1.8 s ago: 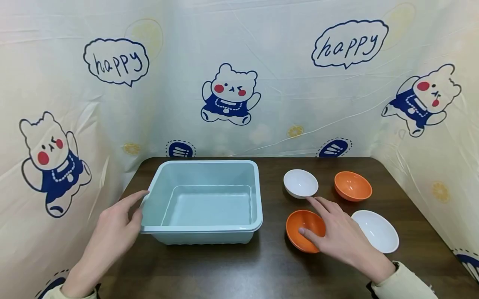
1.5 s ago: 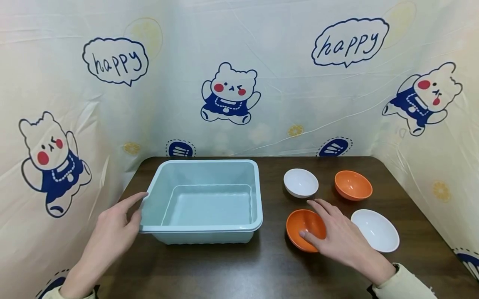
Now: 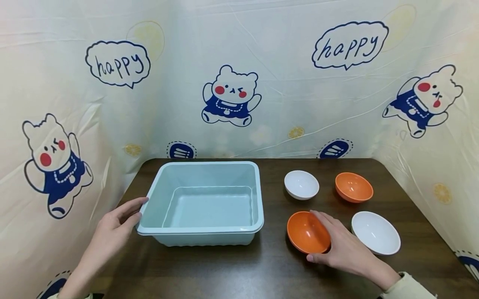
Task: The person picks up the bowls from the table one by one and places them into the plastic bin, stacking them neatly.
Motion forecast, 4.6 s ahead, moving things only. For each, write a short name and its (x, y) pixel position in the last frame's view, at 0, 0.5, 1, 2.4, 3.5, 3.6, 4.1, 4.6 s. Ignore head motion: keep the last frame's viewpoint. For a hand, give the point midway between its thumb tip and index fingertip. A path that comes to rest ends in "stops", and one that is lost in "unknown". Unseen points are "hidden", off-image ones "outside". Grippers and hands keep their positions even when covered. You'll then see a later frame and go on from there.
orange bowl: (308, 233) (309, 233) (309, 233) (309, 232) (310, 230) (309, 230) (307, 226) (307, 222)
right hand: (301, 234) (303, 233) (305, 233) (305, 232) (304, 229) (304, 229) (302, 225) (303, 221)

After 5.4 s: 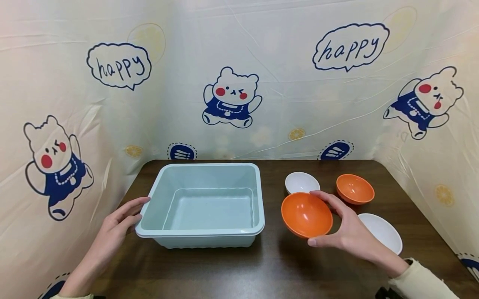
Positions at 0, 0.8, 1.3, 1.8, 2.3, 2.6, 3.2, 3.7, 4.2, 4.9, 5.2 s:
orange bowl: (307, 215) (301, 202) (297, 191) (288, 185) (279, 180) (274, 177) (261, 174) (249, 172) (236, 172) (218, 171) (210, 173)
right hand: (303, 215) (298, 201) (293, 191) (283, 185) (274, 181) (269, 178) (256, 174) (245, 171) (229, 171) (210, 170) (203, 173)

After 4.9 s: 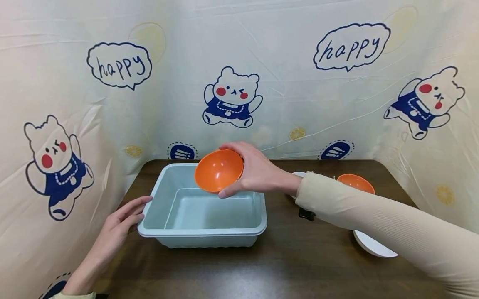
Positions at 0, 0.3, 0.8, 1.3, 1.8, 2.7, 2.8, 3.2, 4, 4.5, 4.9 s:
orange bowl: (219, 171) (211, 173) (204, 174) (195, 178) (189, 182) (182, 185) (182, 187) (182, 192) (186, 195) (186, 197) (186, 199)
right hand: (211, 170) (204, 173) (197, 175) (188, 179) (182, 181) (176, 185) (175, 187) (176, 191) (181, 195) (181, 196) (180, 199)

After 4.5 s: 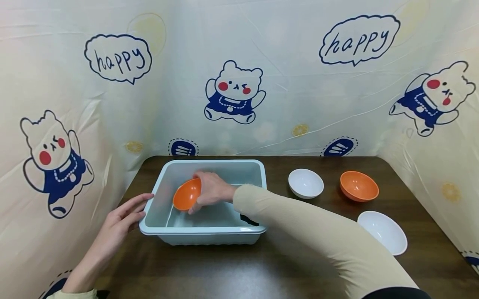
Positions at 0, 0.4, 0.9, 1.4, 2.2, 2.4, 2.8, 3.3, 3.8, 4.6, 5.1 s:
right hand: (183, 194) (182, 196) (183, 199) (183, 200) (184, 200) (184, 200) (185, 202) (184, 199) (184, 199) (196, 199) (207, 201)

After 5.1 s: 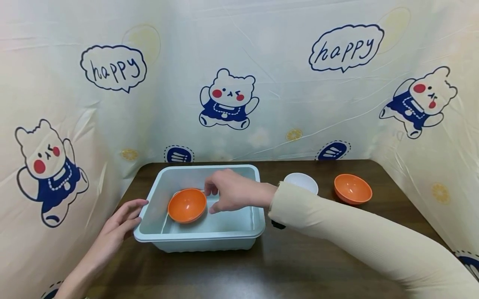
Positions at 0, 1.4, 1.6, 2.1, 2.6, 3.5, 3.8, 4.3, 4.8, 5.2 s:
right hand: (201, 205) (240, 215) (245, 216) (258, 222) (269, 228) (281, 244) (292, 242) (317, 234) (342, 228) (359, 229)

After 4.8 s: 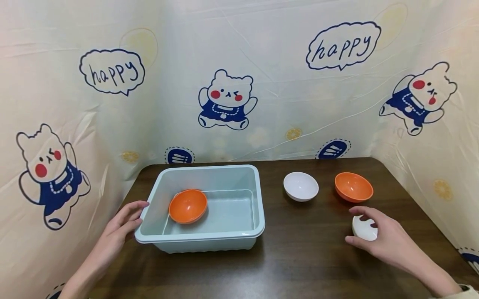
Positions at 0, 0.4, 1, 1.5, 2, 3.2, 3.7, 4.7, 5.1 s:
right hand: (341, 227) (359, 227) (370, 235) (369, 235) (372, 235) (372, 234) (371, 233) (369, 233) (367, 231)

